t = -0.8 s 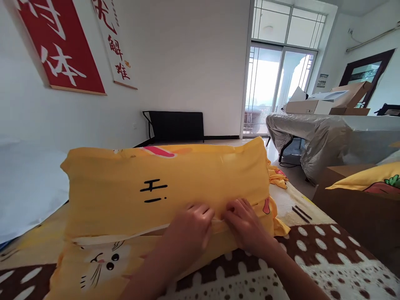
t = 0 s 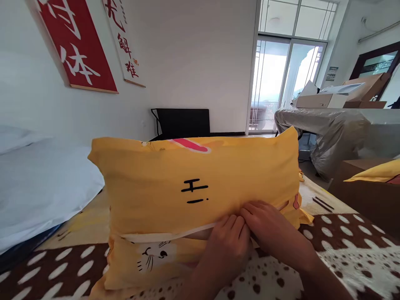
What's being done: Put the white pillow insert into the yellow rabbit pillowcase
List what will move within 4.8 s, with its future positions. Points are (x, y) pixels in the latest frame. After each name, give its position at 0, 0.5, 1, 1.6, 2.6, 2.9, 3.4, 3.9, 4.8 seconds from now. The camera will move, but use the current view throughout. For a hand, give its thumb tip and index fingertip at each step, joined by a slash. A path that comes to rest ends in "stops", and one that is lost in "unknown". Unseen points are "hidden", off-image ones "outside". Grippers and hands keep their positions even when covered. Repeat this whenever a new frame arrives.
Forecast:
pillow in yellow rabbit pillowcase: (199, 204) (201, 201) (203, 199) (205, 198) (206, 198) (206, 198) (202, 200) (206, 197) (212, 195)
left hand: (243, 230)/(246, 239) (233, 226)/(235, 236) (218, 222)/(223, 231) (219, 218)/(223, 225) (192, 213)/(193, 224) (193, 217)/(192, 228) (189, 224)/(187, 238) (188, 225)/(186, 240) (169, 214)/(167, 230)
right hand: (255, 222)/(248, 230) (255, 220)/(253, 225) (244, 212)/(243, 221) (240, 210)/(237, 217) (239, 209)/(233, 214) (240, 209)/(233, 214) (220, 217)/(215, 218) (192, 225)/(198, 229) (190, 228)/(183, 221)

